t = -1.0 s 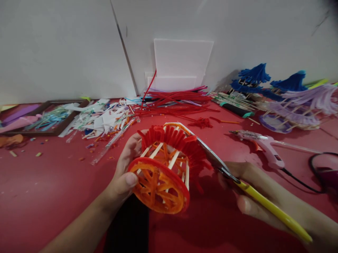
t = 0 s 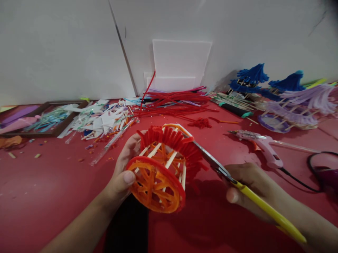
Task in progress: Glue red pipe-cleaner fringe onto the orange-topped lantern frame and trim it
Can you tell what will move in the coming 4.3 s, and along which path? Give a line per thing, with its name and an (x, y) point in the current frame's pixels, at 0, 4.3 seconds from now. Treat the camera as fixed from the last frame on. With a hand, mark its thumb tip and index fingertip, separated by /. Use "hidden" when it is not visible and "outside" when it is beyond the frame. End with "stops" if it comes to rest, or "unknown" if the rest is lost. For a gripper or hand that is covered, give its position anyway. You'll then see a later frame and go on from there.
orange lantern frame with red fringe: (164, 167) (167, 159)
right hand: (230, 201)/(238, 196) (225, 195)/(229, 195)

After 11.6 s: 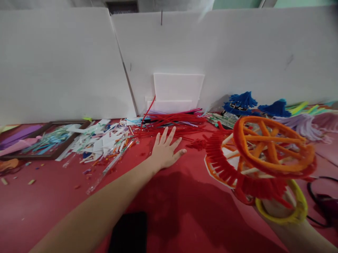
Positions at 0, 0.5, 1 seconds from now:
left hand: (187, 150)/(182, 138) (156, 145)/(155, 144) (161, 223)/(162, 161)

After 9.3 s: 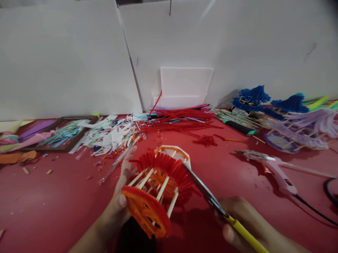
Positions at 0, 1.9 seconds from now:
orange lantern frame with red fringe: (158, 188) (192, 195)
left hand: (126, 194)/(131, 151) (165, 226)/(179, 176)

